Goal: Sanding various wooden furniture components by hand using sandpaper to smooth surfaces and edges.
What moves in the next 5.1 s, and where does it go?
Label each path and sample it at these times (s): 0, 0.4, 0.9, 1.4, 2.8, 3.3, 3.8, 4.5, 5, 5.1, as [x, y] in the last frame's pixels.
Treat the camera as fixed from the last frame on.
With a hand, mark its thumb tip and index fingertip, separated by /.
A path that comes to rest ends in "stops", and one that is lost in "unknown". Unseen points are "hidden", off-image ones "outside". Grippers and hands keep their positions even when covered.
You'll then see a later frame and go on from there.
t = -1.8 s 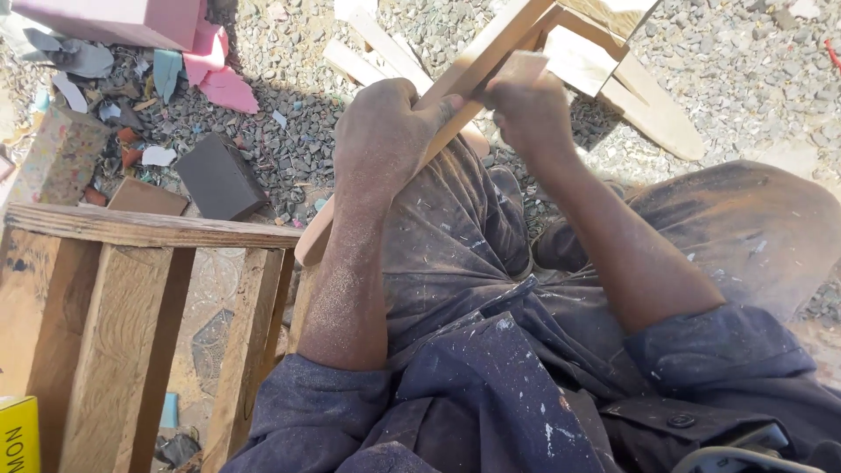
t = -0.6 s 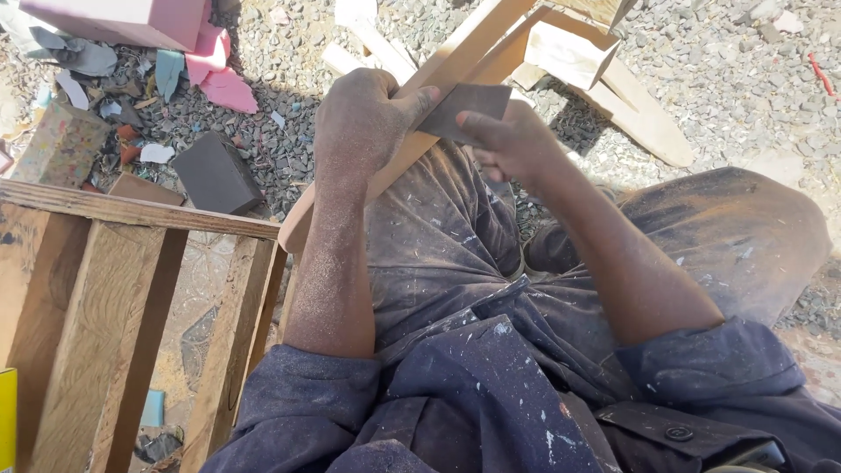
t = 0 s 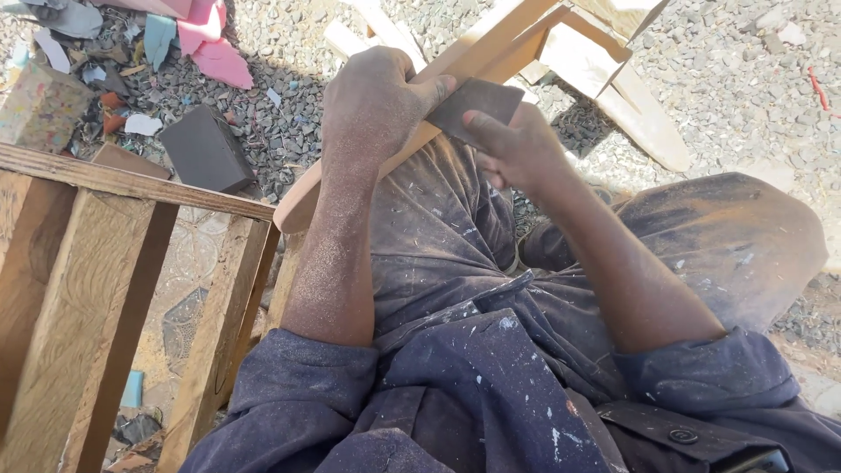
V-shaped wooden furniture leg: [444, 72] [448, 84] [455, 86] [451, 95] [431, 98] [426, 85] [430, 90] [426, 85] [443, 105] [446, 105]
dark sandpaper piece: [477, 108] [496, 83] [468, 113] [527, 75] [469, 104] [423, 150] [492, 75] [470, 109] [504, 98] [529, 75]
left hand: [445, 82]/[412, 103] [442, 83]/[412, 103] [447, 86]/[411, 114] [442, 80]/[415, 99] [415, 89]/[398, 95] [404, 82]/[392, 96] [401, 86]/[385, 90] [408, 83]/[398, 96] [419, 131]/[409, 134] [420, 135]/[416, 120]
right hand: [466, 116]/[462, 126] [490, 94]/[489, 84] [459, 121]/[451, 131] [518, 81]/[507, 91] [470, 138]/[475, 91] [449, 182]/[419, 147] [509, 96]/[475, 69] [486, 107]/[466, 129] [511, 91]/[499, 93] [540, 74]/[528, 75]

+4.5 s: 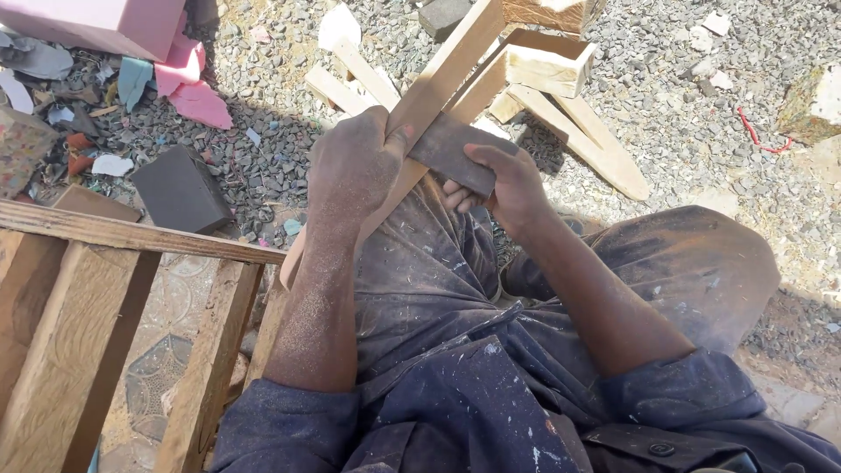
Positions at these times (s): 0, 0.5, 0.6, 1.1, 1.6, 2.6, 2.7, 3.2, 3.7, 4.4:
V-shaped wooden furniture leg: [415, 131] [433, 151] [436, 151] [447, 151] [456, 158] [454, 165] [457, 152] [458, 163] [460, 146] [441, 152]
dark sandpaper piece: [457, 150] [487, 136] [510, 115] [507, 129] [520, 129] [509, 145] [476, 168] [507, 147] [498, 148] [556, 124]
left hand: [398, 131]/[387, 141] [410, 175]/[401, 179] [412, 179]/[407, 165] [421, 185]/[416, 160] [423, 196]/[421, 168] [426, 196]/[421, 172] [426, 194]/[419, 168] [421, 189]/[415, 163] [416, 167]/[409, 159] [415, 160]/[407, 151]
right hand: [473, 148]/[453, 168] [493, 131]/[482, 131] [520, 115]/[508, 114] [511, 128]/[502, 127] [515, 130]/[509, 136] [512, 136]/[501, 139] [473, 168]/[461, 170] [509, 140]/[493, 150] [505, 148]/[486, 162] [561, 132]/[548, 147]

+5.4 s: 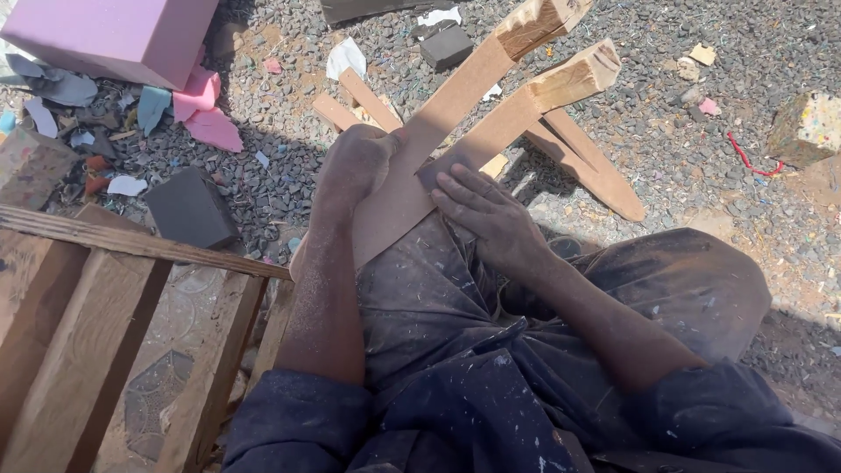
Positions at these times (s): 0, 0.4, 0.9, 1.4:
dark sandpaper piece: [445, 175] [404, 196] [448, 154] [410, 192]
right hand: [450, 221]/[433, 199] [418, 245]/[394, 225] [447, 203]/[430, 174] [425, 248]/[399, 219]

